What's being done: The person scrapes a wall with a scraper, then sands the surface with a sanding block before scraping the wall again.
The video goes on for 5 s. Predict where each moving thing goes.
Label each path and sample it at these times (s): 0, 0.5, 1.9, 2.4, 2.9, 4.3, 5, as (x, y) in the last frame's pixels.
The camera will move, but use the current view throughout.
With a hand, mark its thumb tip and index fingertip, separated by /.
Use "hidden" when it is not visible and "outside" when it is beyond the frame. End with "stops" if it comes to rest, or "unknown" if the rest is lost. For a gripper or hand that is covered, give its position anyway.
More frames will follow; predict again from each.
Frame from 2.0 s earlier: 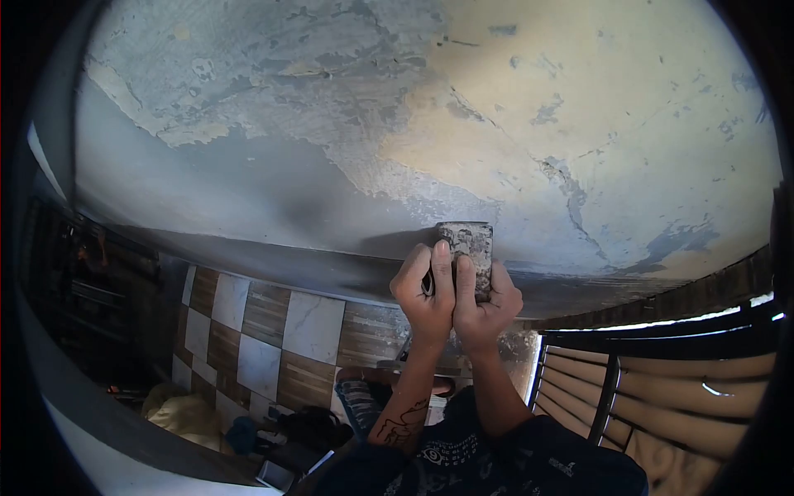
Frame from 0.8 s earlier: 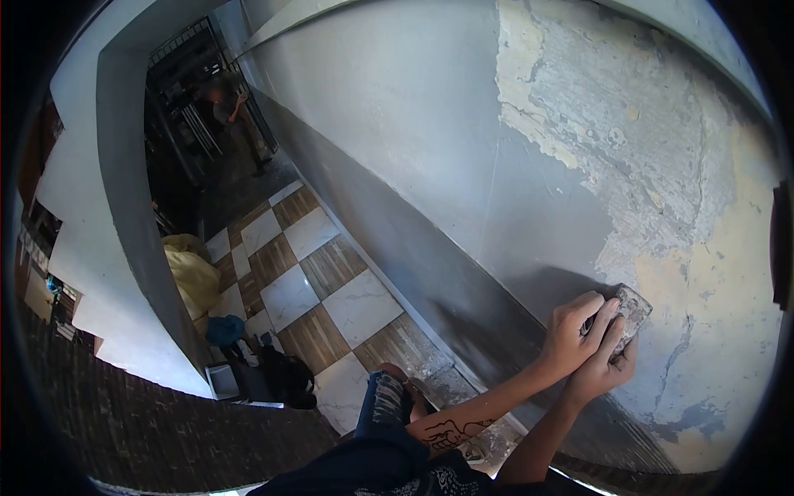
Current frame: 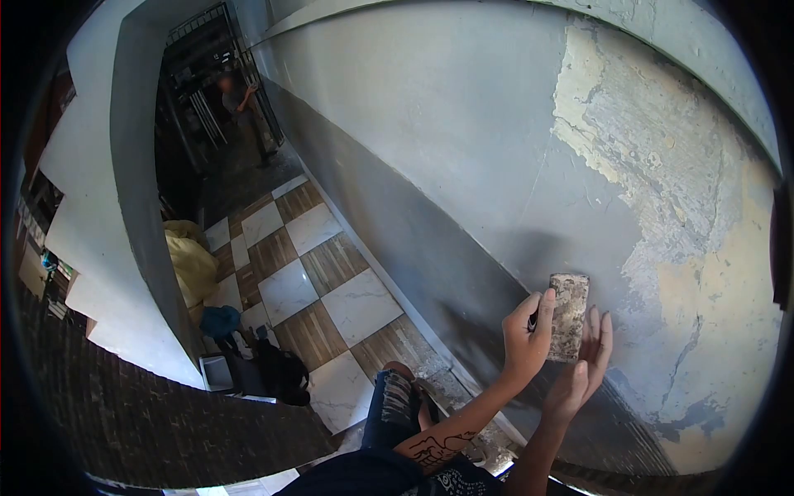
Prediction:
paint-stained flat metal scraper: (567, 317) (561, 324) (569, 332) (574, 336) (598, 345) (632, 350) (635, 352)
folded dark sandpaper: (532, 322) (525, 328) (531, 336) (536, 340) (540, 348) (497, 379) (496, 383)
left hand: (551, 291)/(543, 318) (543, 299)/(538, 322) (551, 308)/(542, 332) (557, 313)/(546, 336) (564, 327)/(552, 346) (522, 364)/(509, 387) (520, 373)/(509, 391)
right hand: (585, 360)/(608, 315) (562, 360)/(580, 312) (558, 349)/(559, 331) (570, 347)/(563, 331) (611, 346)/(615, 325) (630, 343)/(637, 335) (636, 348)/(643, 340)

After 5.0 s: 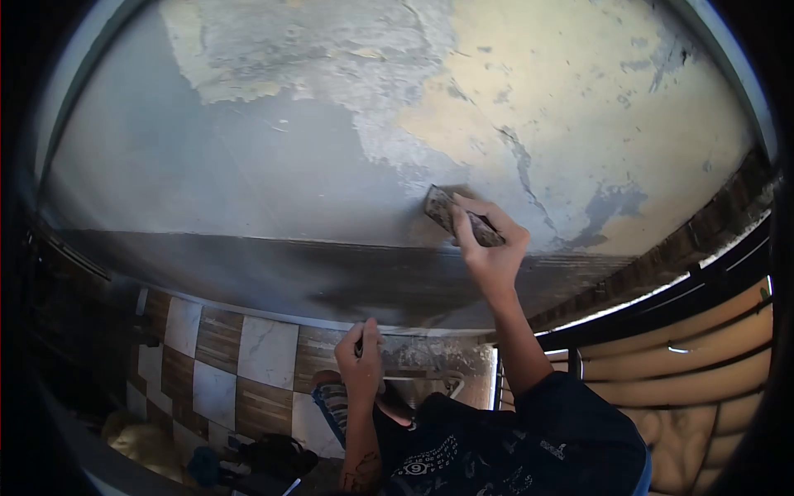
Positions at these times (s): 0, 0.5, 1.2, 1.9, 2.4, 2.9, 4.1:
paint-stained flat metal scraper: (460, 217) (480, 334) (468, 329) (459, 214) (452, 212) (456, 221) (445, 208)
folded dark sandpaper: (359, 347) (411, 357) (404, 355) (351, 349) (350, 347) (314, 339) (362, 346)
left hand: (370, 322)/(379, 343) (423, 357)/(418, 353) (421, 353)/(421, 349) (376, 342)/(372, 322) (377, 343)/(372, 324) (336, 332)/(331, 317) (387, 343)/(387, 337)
right hand: (459, 212)/(460, 200) (473, 334)/(473, 325) (467, 331)/(466, 321) (457, 216)/(456, 208) (452, 211)/(451, 203) (453, 216)/(462, 208) (445, 200)/(448, 195)

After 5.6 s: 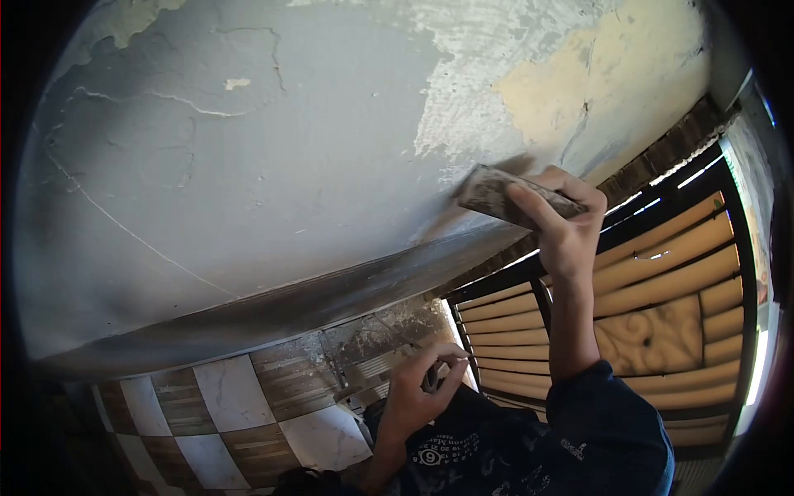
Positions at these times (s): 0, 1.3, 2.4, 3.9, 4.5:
paint-stained flat metal scraper: (511, 198) (529, 203) (499, 322) (488, 201) (488, 203)
folded dark sandpaper: (433, 377) (474, 416) (478, 379) (462, 251) (459, 255)
left hand: (467, 362)/(463, 352) (497, 393)/(487, 381) (496, 344)/(480, 343) (468, 202)/(467, 224) (467, 203)/(462, 225)
right hand: (511, 186)/(511, 181) (529, 194)/(529, 188) (511, 315)/(496, 302) (483, 222)/(476, 220) (487, 220)/(480, 224)

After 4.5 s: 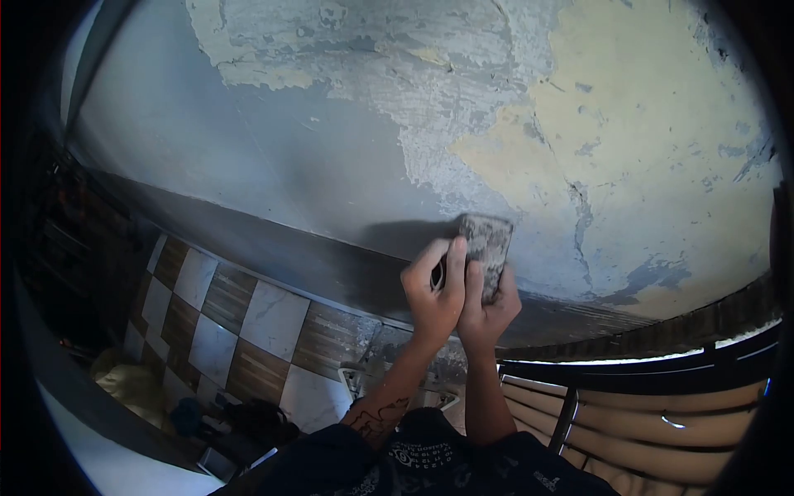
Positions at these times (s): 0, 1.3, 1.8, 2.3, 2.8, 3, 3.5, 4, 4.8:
paint-stained flat metal scraper: (484, 252) (460, 260) (429, 288) (438, 291) (557, 295) (539, 272) (489, 245) (479, 245) (499, 259)
folded dark sandpaper: (438, 274) (414, 289) (387, 321) (385, 316) (311, 370) (316, 386) (306, 383) (318, 379) (334, 391)
left hand: (460, 240)/(456, 257) (428, 255)/(432, 265) (394, 289)/(403, 297) (401, 293)/(399, 287) (339, 347)/(341, 351) (341, 360)/(341, 365) (320, 362)/(326, 368) (335, 359)/(336, 363) (360, 374)/(361, 376)
right hand: (475, 263)/(473, 265) (455, 274)/(452, 274) (436, 310)/(420, 302) (450, 287)/(444, 255) (560, 284)/(567, 261) (538, 262)/(541, 242) (495, 243)/(491, 225) (478, 240)/(475, 221) (504, 253)/(504, 236)

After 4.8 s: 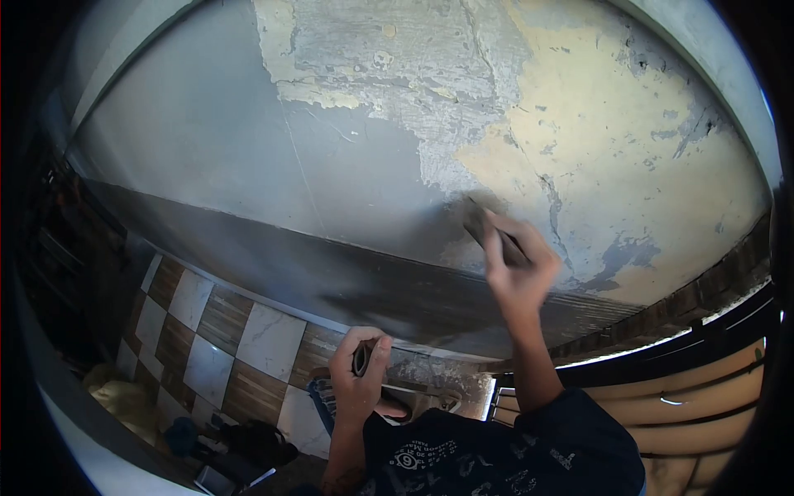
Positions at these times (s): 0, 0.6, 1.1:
paint-stained flat metal scraper: (493, 232) (489, 225) (493, 213)
folded dark sandpaper: (362, 357) (363, 366) (347, 371)
left hand: (386, 339)/(386, 343) (386, 349)/(386, 353) (369, 354)/(369, 355)
right hand: (496, 228)/(494, 214) (492, 222)/(491, 206) (495, 210)/(496, 209)

